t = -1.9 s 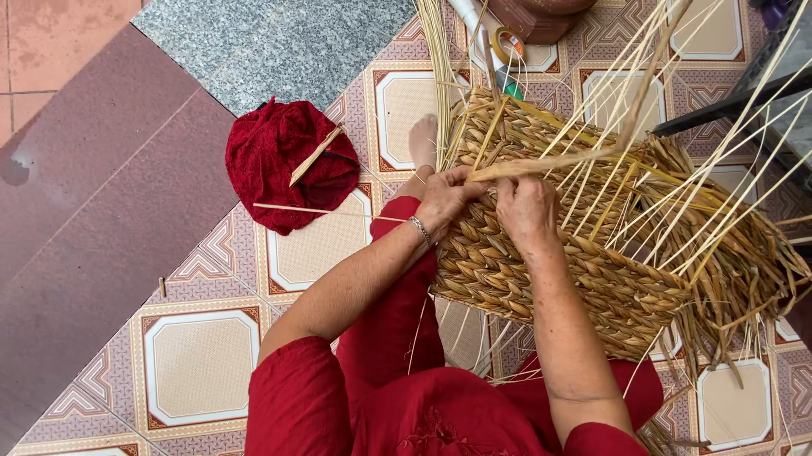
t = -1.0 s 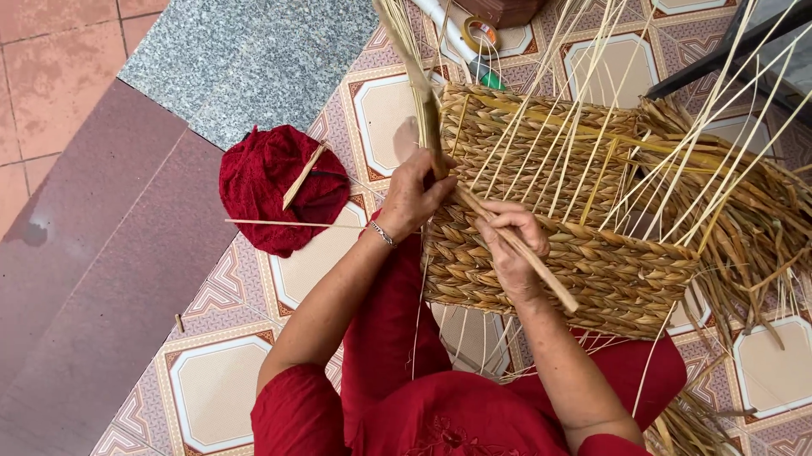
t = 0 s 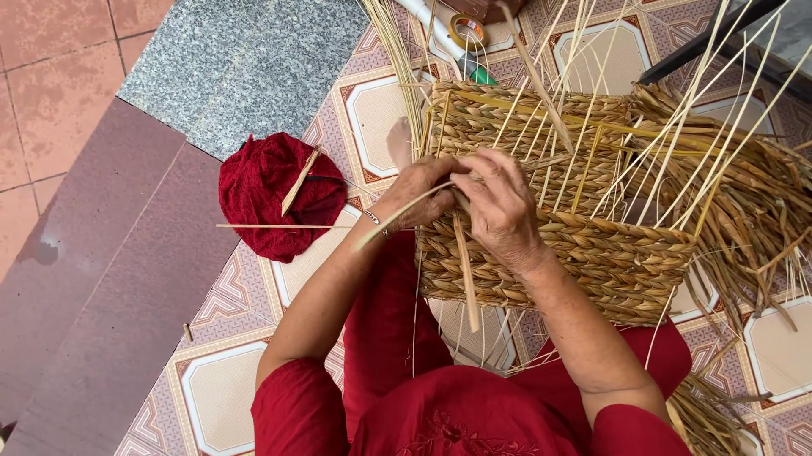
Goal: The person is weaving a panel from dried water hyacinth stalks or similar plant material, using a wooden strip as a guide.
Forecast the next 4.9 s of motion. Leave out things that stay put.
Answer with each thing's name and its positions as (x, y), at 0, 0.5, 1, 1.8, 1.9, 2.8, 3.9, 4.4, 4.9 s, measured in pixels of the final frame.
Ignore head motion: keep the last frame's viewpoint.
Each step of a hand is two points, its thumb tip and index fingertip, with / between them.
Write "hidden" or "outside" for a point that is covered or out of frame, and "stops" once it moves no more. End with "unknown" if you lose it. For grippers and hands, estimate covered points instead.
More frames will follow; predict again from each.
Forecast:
dried water hyacinth stalk: (546, 101) (549, 119) (532, 206) (500, 182) (500, 185) (555, 269) (532, 190) (510, 202) (507, 206)
left hand: (449, 194)/(462, 170) (452, 186)/(446, 174) (460, 168)/(465, 156) (468, 191)/(470, 186) (478, 209)/(468, 195) (475, 163)/(473, 133) (498, 182)/(494, 178) (486, 183)/(485, 167) (485, 197)/(500, 180)
right hand: (460, 186)/(455, 176) (474, 187)/(497, 189) (563, 226)/(581, 219) (540, 166)/(543, 174) (510, 175)/(516, 180) (505, 207)/(511, 209) (541, 193)/(546, 199) (503, 202)/(520, 196) (516, 200)/(520, 176)

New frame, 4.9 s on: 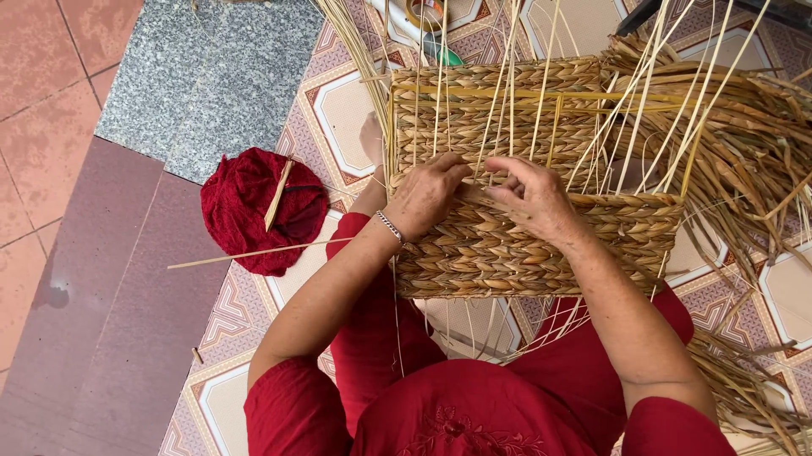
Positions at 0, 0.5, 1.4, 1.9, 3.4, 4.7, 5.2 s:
woven water hyacinth basket: (527, 181) (529, 182) (530, 181) (540, 183) (513, 194) (541, 172) (541, 172)
dried water hyacinth stalk: (480, 194) (481, 197) (485, 207) (560, 239) (516, 252) (491, 195) (526, 202)
dried water hyacinth stalk: hidden hidden hidden hidden (754, 325) (570, 190) (679, 165)
left hand: (458, 188)/(469, 168) (471, 178)/(456, 153) (466, 179)/(458, 171) (477, 167)/(474, 165) (439, 181)/(435, 175) (470, 161)/(471, 121) (480, 189)/(500, 166)
right hand: (487, 187)/(488, 162) (487, 181)/(486, 178) (488, 191)/(511, 192) (676, 231)/(677, 236) (712, 270)/(717, 258) (495, 198)/(504, 185) (559, 150)/(559, 157)

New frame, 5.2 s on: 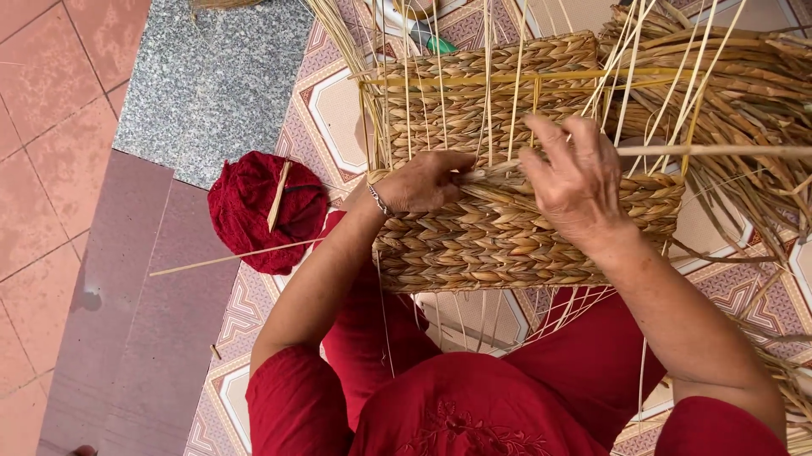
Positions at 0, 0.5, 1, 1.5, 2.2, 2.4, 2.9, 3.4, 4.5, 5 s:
dried water hyacinth stalk: (507, 198) (540, 232) (488, 206) (503, 193) (578, 249) (577, 247) (575, 267) (527, 187) (517, 194) (531, 189)
dried water hyacinth stalk: (660, 151) (676, 178) (597, 232) (620, 197) hidden hidden hidden hidden hidden hidden
left hand: (460, 187)/(478, 163) (465, 167)/(468, 159) (461, 159)/(454, 144) (473, 165)/(479, 158) (494, 181)/(490, 164) (475, 183)/(475, 173) (489, 156)/(484, 133) (489, 167)/(499, 166) (496, 164)/(491, 150) (500, 172)/(510, 163)
right hand: (531, 144)/(532, 151) (530, 168)/(533, 172) (504, 193)/(510, 186) (507, 206)/(508, 187) (512, 170)/(510, 175) (505, 180)/(512, 175) (512, 189)/(520, 198) (567, 188)/(573, 192) (518, 177)/(536, 172) (564, 198)/(558, 186)

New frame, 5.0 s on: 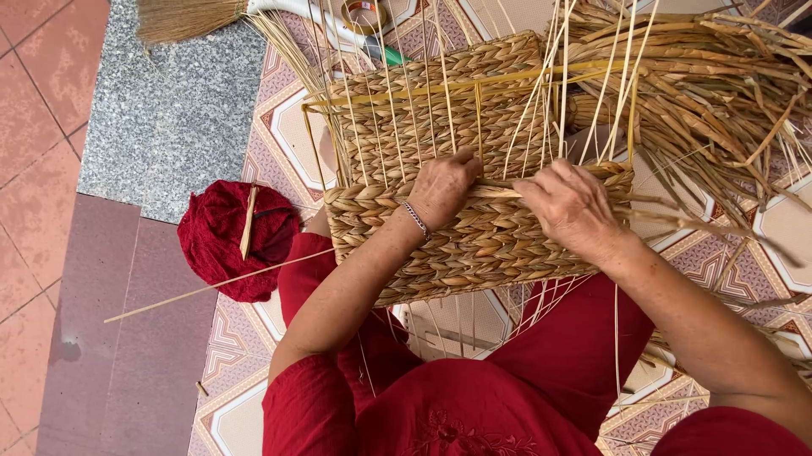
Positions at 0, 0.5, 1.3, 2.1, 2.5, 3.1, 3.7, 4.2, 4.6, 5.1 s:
woven water hyacinth basket: (467, 172) (468, 173) (467, 173) (462, 179) (461, 174) (466, 175) (464, 169) (459, 173) (474, 182) (492, 187)
dried water hyacinth stalk: (495, 193) (587, 176) (509, 192) (527, 219) (541, 230) hidden hidden hidden hidden hidden
dried water hyacinth stalk: hidden (497, 70) (436, 84) (529, 188) (559, 191) (543, 193) (560, 193) (517, 196) (576, 210) (543, 211)
left hand: (464, 179)/(473, 170) (467, 167)/(460, 138) (472, 169)/(473, 172) (486, 170)/(472, 178) (488, 173)/(464, 169) (496, 169)/(495, 164) (493, 156)/(486, 154) (477, 161)/(472, 159) (491, 173)/(483, 165) (475, 175)/(469, 168)
right hand: (527, 197)/(520, 187) (496, 143)/(492, 136) (498, 137)/(498, 141) (592, 180)/(575, 186) (633, 196)/(616, 199) (578, 205)/(577, 199) (565, 156)/(564, 153) (513, 186)/(536, 184) (704, 204)/(705, 204) (615, 274)/(615, 265)

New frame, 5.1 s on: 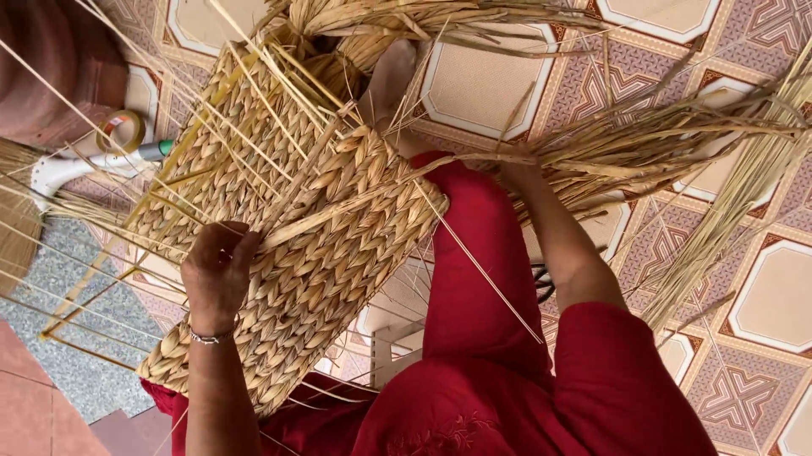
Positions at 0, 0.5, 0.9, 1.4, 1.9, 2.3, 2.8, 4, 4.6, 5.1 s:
woven water hyacinth basket: (285, 228) (270, 237) (259, 230) (248, 232) (251, 227) (255, 225) (254, 225) (246, 226) (252, 227) (246, 229)
dried water hyacinth stalk: (349, 205) (348, 206) (337, 205) (371, 191) hidden hidden hidden hidden hidden hidden
dried water hyacinth stalk: (634, 149) (627, 124) (541, 81) (355, 131) (417, 126) (397, 117) (339, 61) (330, 198) (411, 123) (345, 28)
left hand: (257, 235)/(248, 234) (245, 245)/(236, 241) (255, 238)/(241, 241) (277, 252)/(265, 250) (273, 218)/(258, 219) (277, 205)/(273, 181) (290, 210)/(291, 195) (277, 205)/(264, 204) (285, 188)/(288, 171) (304, 201)/(297, 198)
right hand: (506, 164)/(501, 157) (511, 128)/(514, 130) (454, 79)/(462, 71) (277, 221)/(279, 208) (292, 217)/(289, 205) (318, 210)/(295, 201) (265, 154)/(269, 158) (297, 196)/(310, 176) (339, 183)/(330, 167) (303, 130)/(314, 129)

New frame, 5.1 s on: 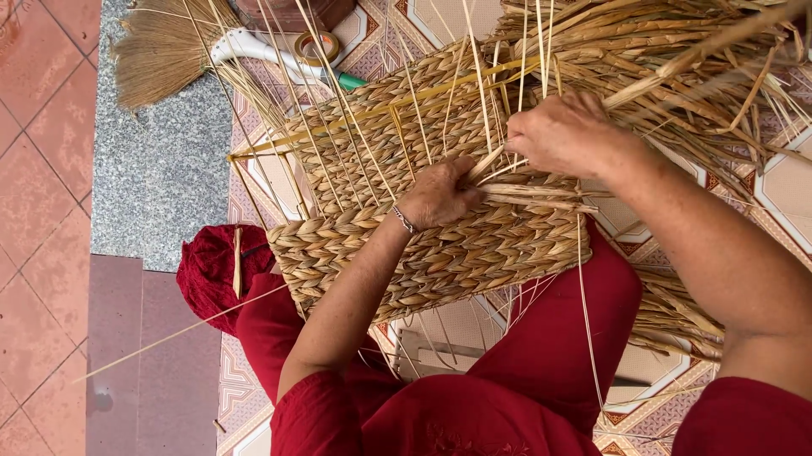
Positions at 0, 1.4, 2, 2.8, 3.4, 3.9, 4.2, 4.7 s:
dried water hyacinth stalk: (641, 86) (525, 169) (571, 210) (583, 199) (655, 91) (638, 150) (649, 174) (538, 175)
left hand: (482, 192)/(473, 186) (478, 185)/(491, 159) (489, 174)/(487, 154) (483, 159)/(473, 121) (508, 194)/(505, 177) (501, 176)/(501, 168) (493, 165)/(486, 157) (483, 166)/(502, 147)
right hand: (528, 139)/(537, 143) (547, 164)/(541, 161) (534, 161)/(540, 162) (523, 209)/(534, 183) (533, 130)/(548, 135) (521, 170)/(540, 158) (519, 169)/(538, 159) (541, 212)/(558, 187)

